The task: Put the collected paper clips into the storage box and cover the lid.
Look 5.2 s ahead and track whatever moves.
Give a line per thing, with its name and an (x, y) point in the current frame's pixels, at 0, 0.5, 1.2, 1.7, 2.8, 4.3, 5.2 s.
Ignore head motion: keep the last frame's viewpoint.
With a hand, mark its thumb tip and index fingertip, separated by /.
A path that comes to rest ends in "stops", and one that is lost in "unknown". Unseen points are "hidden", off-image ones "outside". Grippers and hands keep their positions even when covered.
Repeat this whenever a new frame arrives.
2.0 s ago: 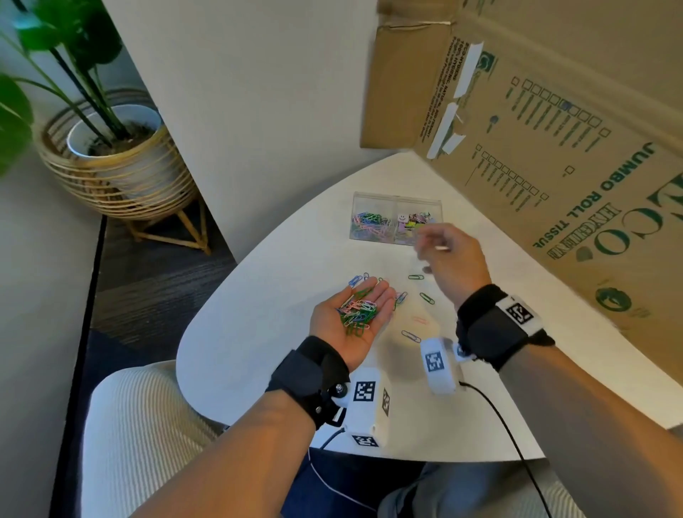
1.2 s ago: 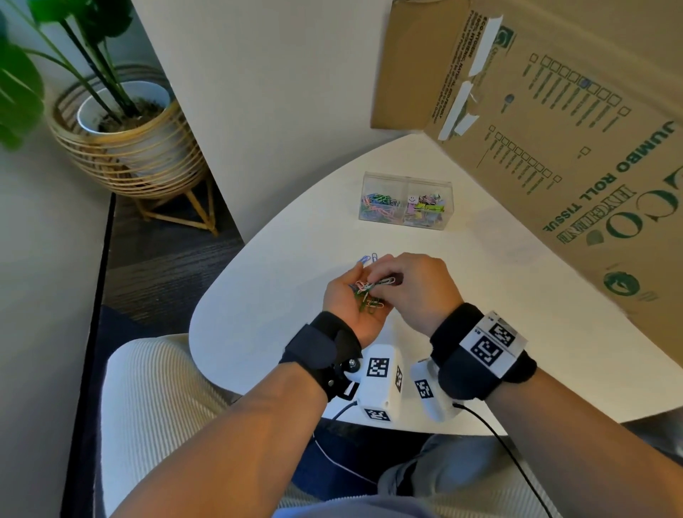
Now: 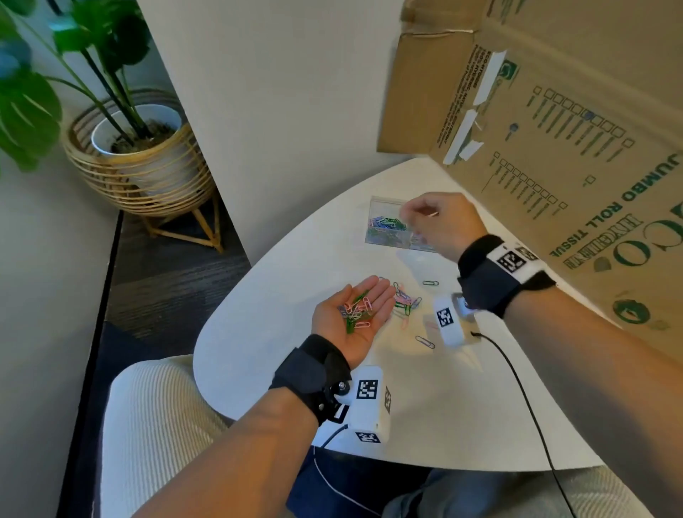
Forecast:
right hand: (405, 213)/(401, 216) (368, 323)/(357, 314) (383, 269)/(385, 258) (379, 221)/(384, 210) (378, 291)/(377, 282) (367, 326)/(351, 296) (363, 325)/(345, 326)

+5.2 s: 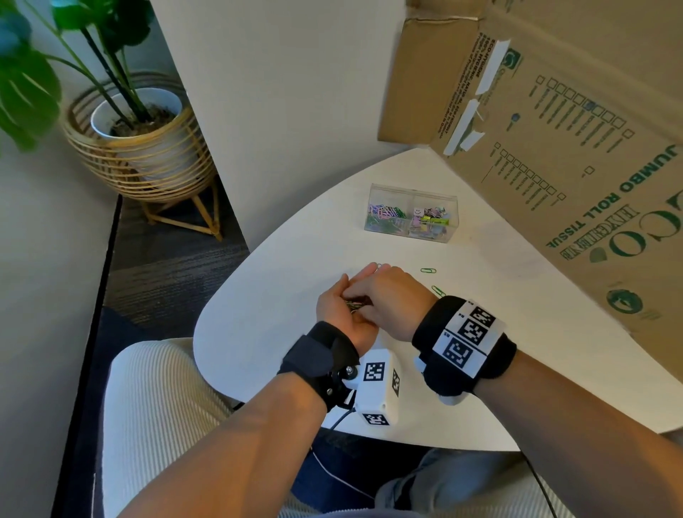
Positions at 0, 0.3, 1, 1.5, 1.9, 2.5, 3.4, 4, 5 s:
bunch of colored paper clips (mostly green and pink): (355, 305) (362, 306) (341, 303) (347, 303) hidden hidden hidden hidden hidden
bunch of colored paper clips (blue, yellow, mixed): (399, 288) (399, 288) (399, 288) (399, 288) (399, 288) (399, 288) (409, 301) (413, 304) (401, 299)
left hand: (350, 277)/(380, 269) (354, 276)/(382, 274) (337, 267)/(365, 264) (337, 267)/(370, 262) (342, 265)/(369, 265) (362, 292)/(366, 283) (381, 321)/(394, 281) (398, 322)/(402, 286) (380, 298)/(386, 294)
right hand: (362, 308)/(343, 310) (364, 310)/(348, 311) (383, 208)/(385, 200) (352, 306)/(343, 311) (359, 290)/(358, 287) (412, 208)/(410, 216) (422, 347)/(427, 288) (411, 332)/(407, 284) (410, 298)/(412, 287)

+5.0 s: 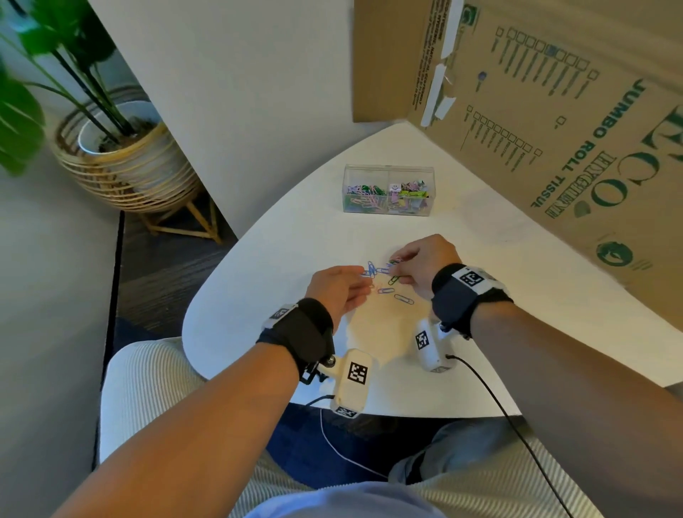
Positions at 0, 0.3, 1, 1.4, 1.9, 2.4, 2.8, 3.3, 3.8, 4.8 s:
bunch of colored paper clips (blue, yellow, mixed): (376, 274) (369, 274) (329, 291) (318, 301) (320, 302) (351, 300) (333, 292) (310, 295) (323, 301) (343, 311)
left hand: (358, 277)/(365, 272) (356, 252)/(389, 262) (325, 270)/(351, 267) (315, 278)/(341, 276) (319, 280)/(344, 277) (348, 276)/(375, 275) (327, 271)/(353, 267) (304, 273)/(330, 267) (317, 279)/(342, 276) (341, 287)/(366, 286)
right hand: (389, 274)/(391, 263) (369, 283)/(362, 271) (387, 311)/(406, 262) (364, 281)/(359, 272) (384, 274)/(380, 274) (360, 279)/(355, 274) (384, 237)/(388, 235) (361, 282)/(360, 276) (382, 276)/(383, 277) (406, 291)/(387, 257)

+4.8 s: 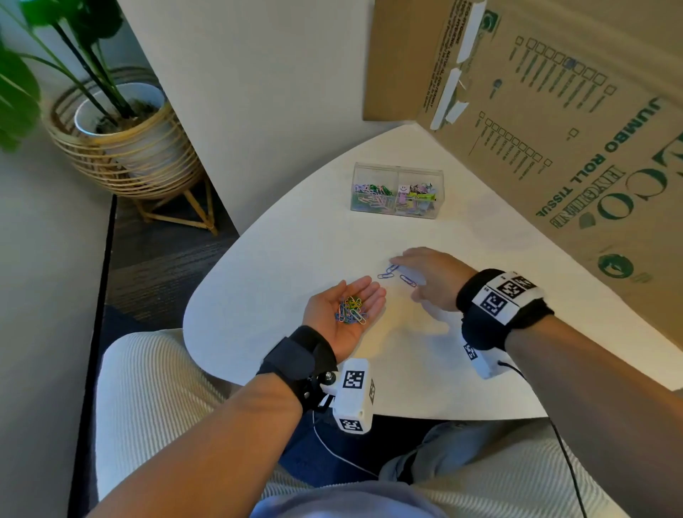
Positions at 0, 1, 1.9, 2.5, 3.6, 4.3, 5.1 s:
bunch of colored paper clips (blue, yellow, mixed): (351, 310) (349, 312) (345, 311) (343, 309) (327, 303) stops
left hand: (349, 285)/(374, 286) (347, 288)/(376, 289) (342, 286)/(368, 286) (340, 285)/(366, 285) (325, 281)/(349, 278) (326, 283)/(351, 281) (327, 284)/(352, 283)
right hand: (412, 293)/(394, 257) (393, 289)/(387, 270) (395, 279)/(379, 278) (388, 275)/(388, 278) (388, 305)/(393, 272) (398, 279)/(390, 276) (402, 298)/(413, 299)

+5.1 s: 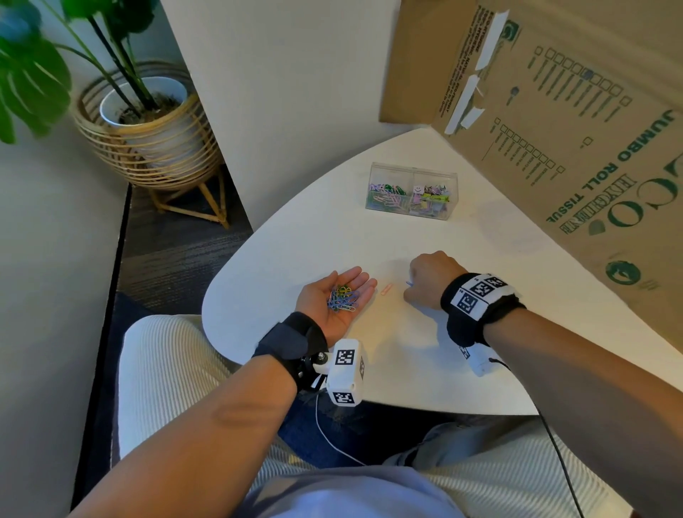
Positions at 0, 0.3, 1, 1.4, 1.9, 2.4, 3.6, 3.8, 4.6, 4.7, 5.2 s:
bunch of colored paper clips (blue, yellow, mixed): (340, 298) (359, 302) (346, 295) (346, 296) (352, 279) (363, 283) (351, 257) (346, 260) (356, 261) (352, 263) (339, 264)
left hand: (342, 276)/(367, 276) (359, 278)/(385, 280) (344, 273)/(370, 271) (345, 273)/(369, 272) (345, 257)/(371, 253) (357, 262)/(380, 262) (352, 230)/(378, 227) (348, 235)/(371, 230) (343, 233)/(370, 225) (342, 233)/(368, 227) (329, 236)/(355, 229)
right hand: (414, 293)/(424, 294) (396, 275)/(398, 274) (393, 286)/(383, 287) (396, 300)/(388, 285) (390, 262)/(387, 259) (364, 289)/(355, 273) (388, 169)/(396, 164) (360, 200)/(364, 198) (365, 217)/(366, 206) (374, 196)/(375, 185) (389, 159)/(391, 160)

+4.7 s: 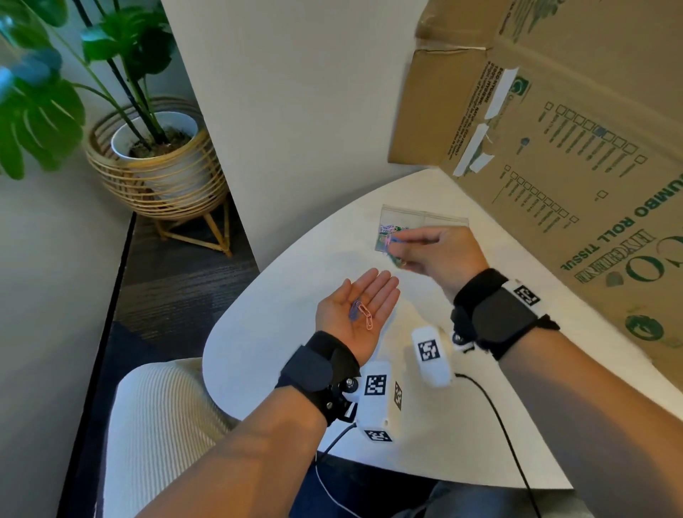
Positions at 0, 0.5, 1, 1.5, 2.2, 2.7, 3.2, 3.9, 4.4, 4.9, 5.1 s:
bunch of colored paper clips (blue, yellow, mixed): (363, 314) (349, 315) (362, 312) (349, 319) (387, 274) hidden hidden hidden hidden hidden hidden
clear plastic storage box lid: (424, 218) (424, 218) (424, 218) (424, 218) (424, 218) (424, 218) (424, 218) (425, 192) (422, 223) stops
left hand: (352, 282)/(380, 277) (339, 285)/(366, 278) (347, 288)/(378, 277) (346, 291)/(372, 279) (346, 277)/(368, 273) (365, 227)/(377, 228) (390, 211)/(383, 202) (384, 192)/(379, 185) (391, 214)/(405, 206) (398, 241)/(405, 244) (395, 242)/(407, 229)
right hand: (388, 249)/(390, 238) (402, 207)/(402, 207) (355, 323)/(363, 317) (353, 318)/(337, 314) (393, 280)/(388, 267) (406, 211)/(403, 214) (463, 223)/(456, 219) (457, 227)/(461, 205) (485, 237)/(453, 213) (463, 242)/(440, 235) (441, 252)/(432, 236)

